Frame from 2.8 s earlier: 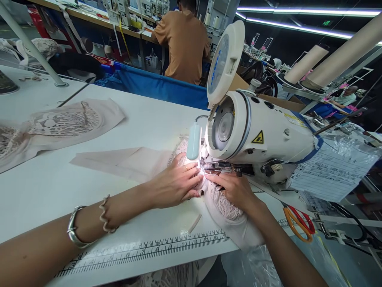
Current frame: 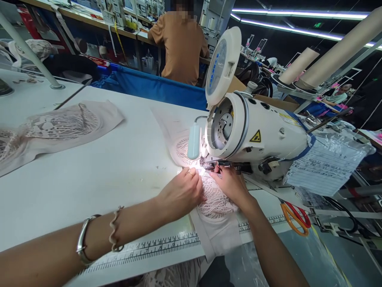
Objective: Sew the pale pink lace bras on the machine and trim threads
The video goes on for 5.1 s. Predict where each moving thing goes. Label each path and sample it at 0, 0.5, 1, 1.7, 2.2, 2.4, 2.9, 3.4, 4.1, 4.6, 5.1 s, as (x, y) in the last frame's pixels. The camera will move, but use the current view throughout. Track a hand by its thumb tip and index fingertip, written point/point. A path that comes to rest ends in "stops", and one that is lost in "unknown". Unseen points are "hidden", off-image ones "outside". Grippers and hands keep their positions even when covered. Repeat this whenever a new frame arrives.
pale pink lace bra: (203, 182) (204, 185) (200, 186) (197, 196) (193, 195) (190, 188) (190, 190) (184, 189) (177, 161) (175, 157) (176, 157)
black-bladed thread snips: hidden hidden (215, 183) (214, 182) (218, 185) (217, 186) (218, 190) hidden hidden hidden hidden
left hand: (205, 194)/(194, 188) (195, 191)/(202, 175) (189, 180)/(200, 172) (193, 178)/(202, 177) (199, 182)/(204, 185) (197, 179)/(199, 182) (191, 183)/(195, 186) (197, 178)/(193, 179) (193, 174)/(194, 182) unknown
right hand: (212, 173)/(214, 170) (216, 175)/(208, 170) (222, 181)/(203, 171) (219, 181)/(204, 171) (221, 182)/(207, 179) (221, 180)/(206, 179) (219, 178)/(207, 183) (221, 179)/(203, 179) (214, 178)/(203, 181) (212, 178)/(204, 183) (215, 178)/(205, 184)

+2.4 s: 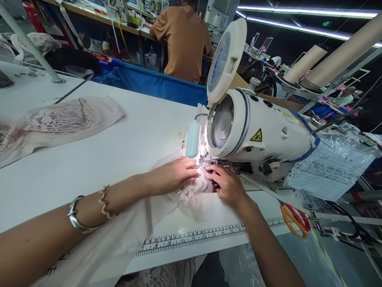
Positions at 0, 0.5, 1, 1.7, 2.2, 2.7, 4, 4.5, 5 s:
pale pink lace bra: (188, 187) (188, 189) (182, 188) (176, 159) (174, 155) (175, 155) hidden (168, 140) (170, 147)
right hand: (220, 180)/(205, 178) (218, 177)/(205, 182) (220, 179)/(202, 178) (213, 178)/(201, 181) (211, 177)/(202, 182) (214, 177)/(204, 183) (224, 172)/(224, 169) unknown

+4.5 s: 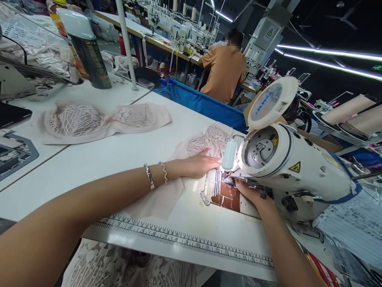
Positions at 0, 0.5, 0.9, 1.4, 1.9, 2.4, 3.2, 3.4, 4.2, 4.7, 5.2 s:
pale pink lace bra: (200, 149) (200, 156) (196, 197) outside outside outside outside outside hidden outside outside
black-bladed thread snips: hidden hidden (217, 204) outside outside outside outside outside outside outside outside
left hand: (204, 165)/(218, 172) (201, 150)/(208, 146) (189, 211)/(189, 203) outside outside outside outside outside unknown

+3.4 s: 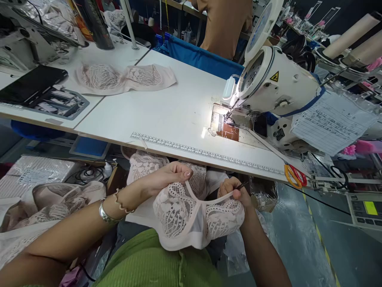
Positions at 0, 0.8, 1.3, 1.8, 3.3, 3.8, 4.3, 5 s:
pale pink lace bra: (198, 215) (188, 211) (222, 184) (189, 174) (214, 149) (190, 157) (216, 202) (211, 202)
black-bladed thread snips: (241, 186) (255, 180) (266, 176) (230, 191) (234, 181) (240, 194) (247, 212) (229, 207)
left hand: (193, 174)/(174, 181) (208, 192)/(184, 187) unknown
right hand: (236, 194)/(234, 196) (211, 204)/(206, 199) (250, 173)/(232, 172) (214, 195)/(213, 193) (239, 167)/(240, 169) (230, 218)/(215, 218) (226, 210)/(232, 218) (222, 196)/(219, 204)

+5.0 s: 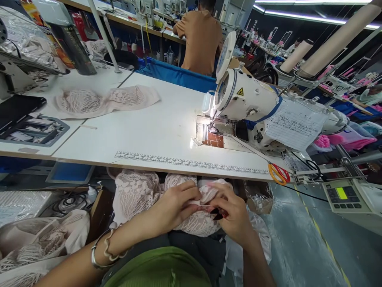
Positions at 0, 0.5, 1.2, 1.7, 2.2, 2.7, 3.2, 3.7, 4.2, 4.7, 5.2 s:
pale pink lace bra: (200, 211) (195, 203) (197, 201) (197, 205) (197, 206) (199, 213) (199, 211) (203, 209) (206, 210) (205, 208) (202, 208)
black-bladed thread snips: (218, 214) (244, 206) (249, 198) (246, 191) (244, 189) (229, 201) (237, 199) (244, 194) (244, 193) (252, 188) (233, 197)
left hand: (199, 201)/(198, 205) (184, 185)/(185, 188) (182, 186)/(182, 188) (183, 186)/(180, 191) (184, 188)/(180, 192) (212, 214)/(213, 205) (207, 199)/(204, 208) (207, 195)/(198, 205) (209, 202)/(206, 199) (223, 194)/(216, 202) (220, 190)/(214, 197)
right hand: (211, 204)/(209, 212) (229, 199)/(231, 207) (231, 191)/(233, 198) (229, 192)/(233, 198) (230, 193)/(232, 197) (216, 202)/(220, 208) (216, 206)/(220, 199) (228, 192)/(233, 197) (225, 192)/(234, 191) (239, 183)/(233, 193) (217, 192)/(222, 195)

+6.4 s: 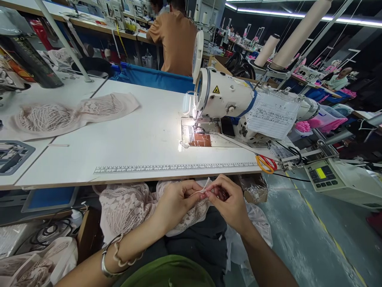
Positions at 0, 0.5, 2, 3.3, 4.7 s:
pale pink lace bra: (192, 212) (192, 214) (192, 213) (183, 206) (183, 205)
black-bladed thread snips: (221, 194) hidden hidden (254, 187) (260, 186)
left hand: (207, 192)/(205, 198) (206, 191)/(205, 198) (204, 192)/(197, 191) (168, 195)/(167, 196) (171, 191)/(172, 184)
right hand: (205, 189)/(207, 193) (210, 189)/(208, 191) (209, 183)/(208, 190) (242, 185)/(243, 188) (234, 191)/(237, 195)

